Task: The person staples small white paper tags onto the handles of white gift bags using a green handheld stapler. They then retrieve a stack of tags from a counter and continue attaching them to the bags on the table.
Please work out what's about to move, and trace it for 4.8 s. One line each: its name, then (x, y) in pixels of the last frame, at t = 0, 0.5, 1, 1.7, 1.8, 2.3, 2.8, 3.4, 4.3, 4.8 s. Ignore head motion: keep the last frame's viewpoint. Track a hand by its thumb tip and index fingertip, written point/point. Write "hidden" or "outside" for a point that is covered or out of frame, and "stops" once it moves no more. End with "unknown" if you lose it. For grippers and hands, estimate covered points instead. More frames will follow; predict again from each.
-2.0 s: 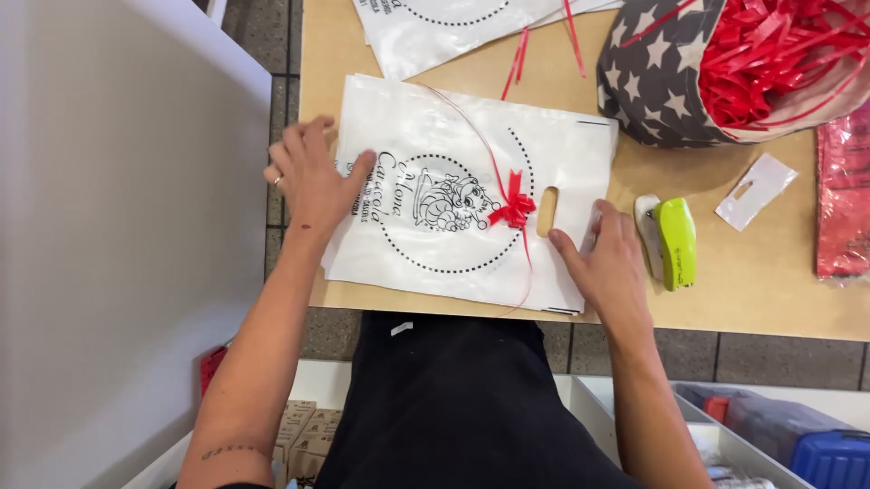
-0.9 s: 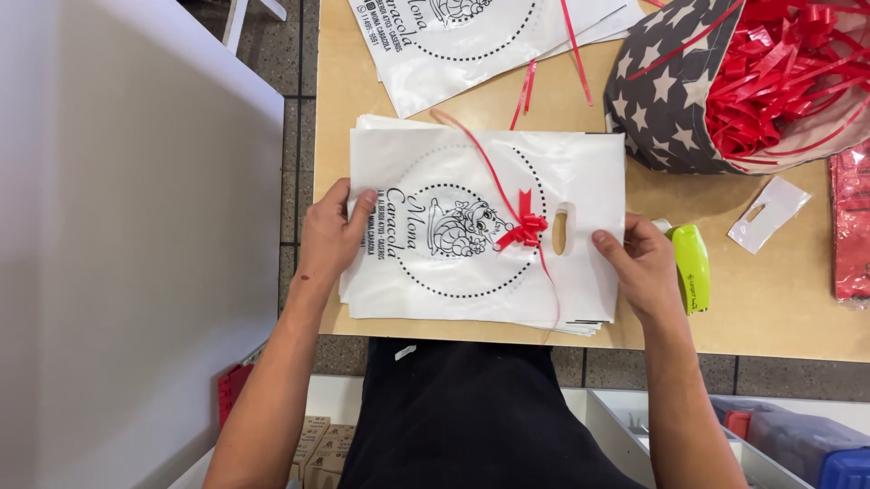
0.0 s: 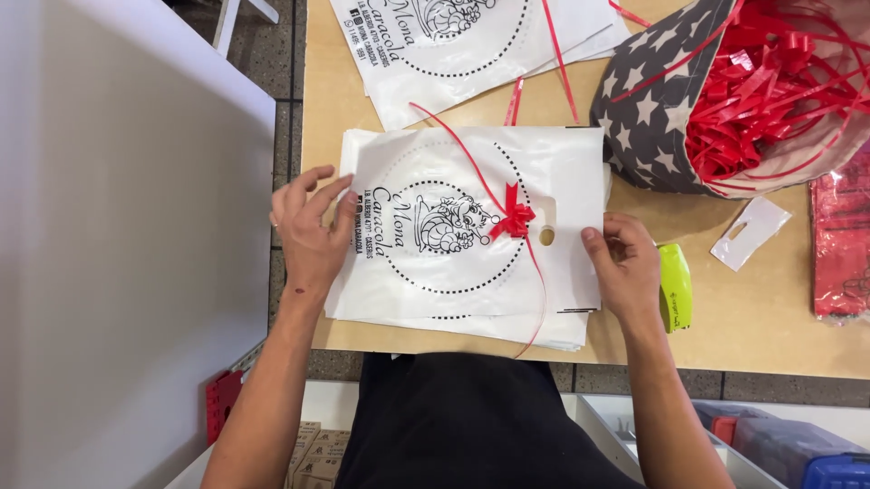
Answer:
white printed gift bag with red bow: (470, 223) (470, 228) (427, 188) outside outside outside outside (460, 13) stops
white printed gift bag: hidden hidden hidden (445, 160) (446, 161) (439, 132) (439, 132) (440, 159) (454, 187) (491, 222)
left hand: (354, 193)/(351, 183) (362, 190)/(358, 193) (322, 186)/(311, 155) outside outside outside outside (355, 177)/(303, 147) (383, 236)/(366, 203) (380, 240)/(370, 210)
right hand: (587, 232)/(594, 231) (576, 250)/(584, 248) (551, 197)/(550, 191) outside outside outside outside (491, 237)/(491, 215) (483, 264)/(484, 256) (481, 298)/(480, 288)

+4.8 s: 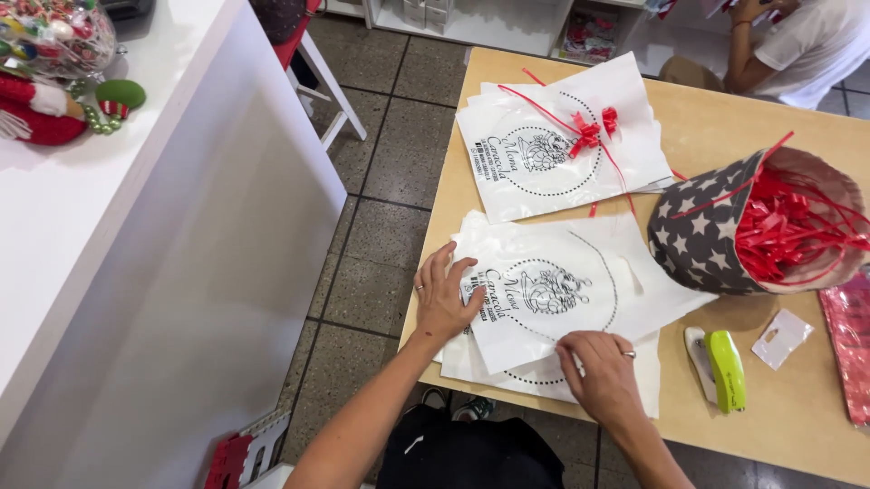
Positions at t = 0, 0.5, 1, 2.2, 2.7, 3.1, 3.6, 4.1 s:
white printed gift bag: (571, 288) (564, 314) (555, 316) stops
red ribbon bow: hidden hidden hidden (823, 247) (635, 353) (616, 364) (604, 380) (611, 388)
red ribbon bow: hidden hidden hidden (685, 175) (685, 175) (690, 170) outside (847, 172)
left hand: (479, 289)/(474, 264) (479, 290)/(473, 273) (474, 289)/(471, 281) (475, 287)/(472, 281) (525, 237)/(520, 217) (683, 172)/(688, 139) (864, 93)/(837, 109) (835, 171)/(822, 153)
right hand: (558, 351)/(557, 343) (523, 367)/(524, 364) (769, 220)/(783, 205) (862, 271)/outside (668, 375)/(669, 366) (652, 384)/(646, 380) (631, 385)/(626, 380) (639, 396)/(635, 394)

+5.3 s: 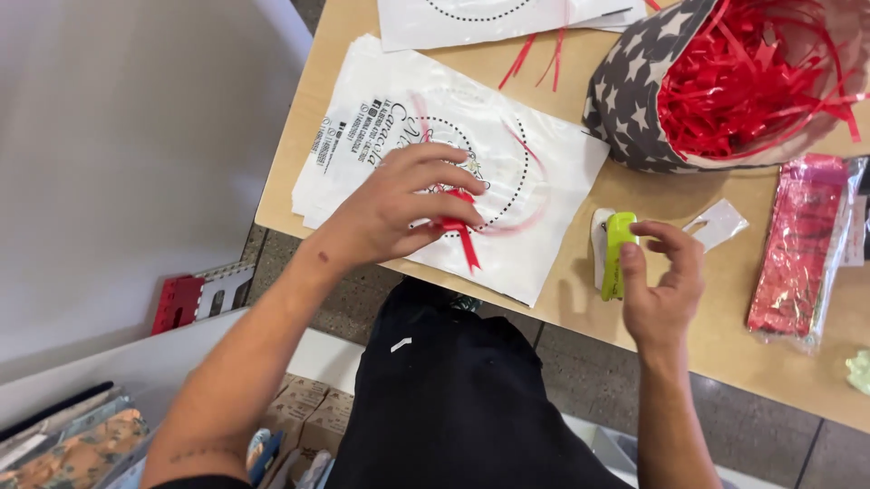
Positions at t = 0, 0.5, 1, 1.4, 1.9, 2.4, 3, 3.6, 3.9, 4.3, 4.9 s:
white printed gift bag with red bow: (476, 16) (476, 16) (476, 16) (476, 16) (476, 16) (476, 16) outside outside outside (410, 18) (402, 66)
white printed gift bag: (459, 177) (459, 177) (459, 177) (459, 177) (444, 183) (432, 225) stops
red ribbon bow: (455, 213) (428, 188) stops
left hand: (459, 219)/(478, 217) (427, 149)/(459, 120) (390, 178)/(389, 145) (374, 175)/(371, 167) (353, 181)/(351, 161) (405, 82)/(415, 64) (404, 22)/(413, 28) (352, 119)/(352, 120) (373, 95)/(379, 100) (466, 120)/(458, 107) (412, 100)/(423, 107)
right hand: (627, 244)/(643, 224) (592, 264)/(639, 248) (544, 241)/(563, 231) (534, 240)/(541, 242) (533, 234)/(546, 238) (549, 221)/(565, 217) (528, 238)/(531, 239) (563, 30)/(514, 65) (514, 62)/(510, 78) (439, 151)/(455, 156) (478, 192)/(476, 186)

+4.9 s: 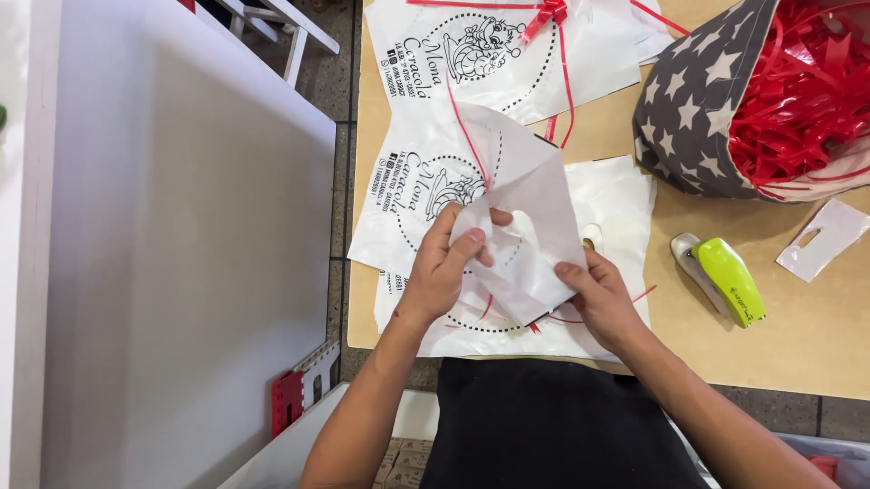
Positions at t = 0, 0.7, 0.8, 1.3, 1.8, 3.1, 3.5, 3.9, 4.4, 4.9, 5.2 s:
white printed gift bag with red bow: (469, 211) (482, 218) (480, 224) (483, 225) (495, 227) (494, 223) (496, 169) (470, 7) (495, 17) (490, 30) (485, 28)
left hand: (480, 225)/(489, 222) (508, 245)/(484, 229) (519, 244)/(489, 219) (535, 240)/(513, 198) (528, 228)/(506, 183) (561, 256)/(546, 199) (562, 187)/(538, 135) outside (619, 4)/outside (621, 10)/outside (588, 22)/outside
right hand: (556, 265)/(550, 257) (594, 256)/(581, 259) (596, 255)/(582, 255) (602, 248)/(594, 234) (608, 246)/(632, 204) (608, 258)/(590, 230) (639, 269)/(635, 219) (629, 285)/(626, 263) (616, 296)/(615, 283) (618, 296)/(615, 289) (621, 295)/(617, 290)

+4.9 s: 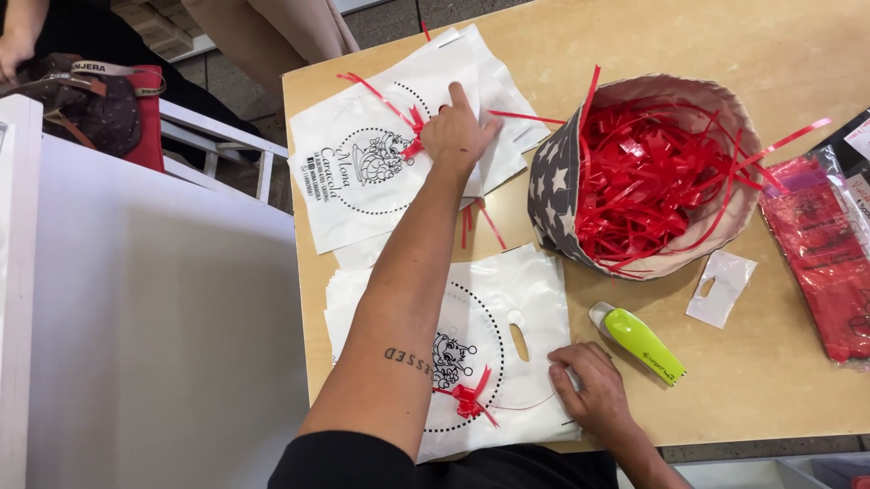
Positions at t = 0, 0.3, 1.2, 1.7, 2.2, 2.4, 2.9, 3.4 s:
white printed gift bag with red bow: (394, 152) (387, 152) (395, 126) (412, 149) (407, 149) (394, 136) (422, 142) (425, 126)
lime green stapler: (640, 344) (640, 344) (640, 344) (640, 344) (640, 344) (640, 344) (630, 326) (643, 321)
gray star-patterned fabric basket of red bows: (644, 177) (644, 177) (644, 177) (644, 177) (650, 120) (646, 107) (632, 114) (632, 114)
left hand: (497, 118)/(457, 97) (472, 132)/(452, 101) (397, 68)/(386, 48) (453, 154)/(453, 128) (442, 177)/(440, 141) (425, 160)/(417, 125) (457, 161)/(439, 113) (411, 258)/(402, 223)
right hand: (554, 367)/(553, 359) (555, 366)/(553, 360) (556, 362)/(553, 357) (560, 351)/(555, 334) (580, 228)/(604, 194) (591, 244)/(614, 202) (610, 318)/(628, 284) (632, 326)/(656, 299)

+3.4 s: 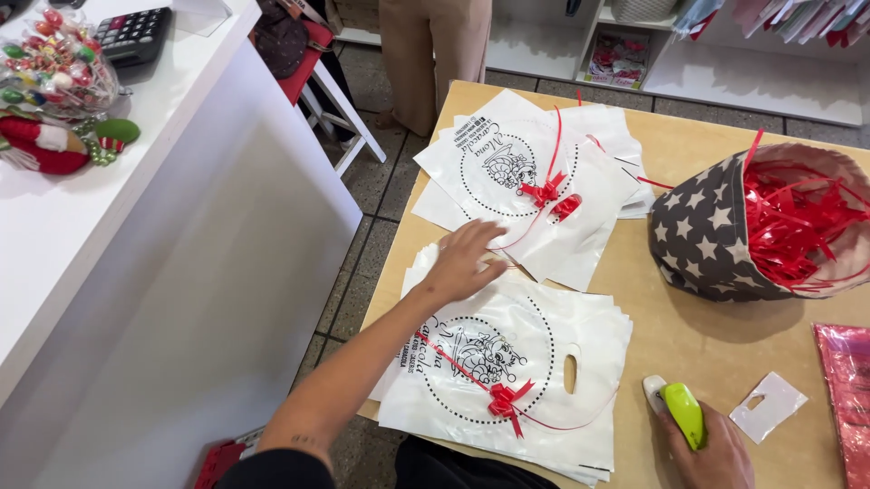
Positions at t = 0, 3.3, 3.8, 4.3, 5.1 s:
right hand: (664, 417)/(691, 404) (49, 298)/(41, 286) (325, 116)/(338, 125) (342, 50)/(350, 58) outside

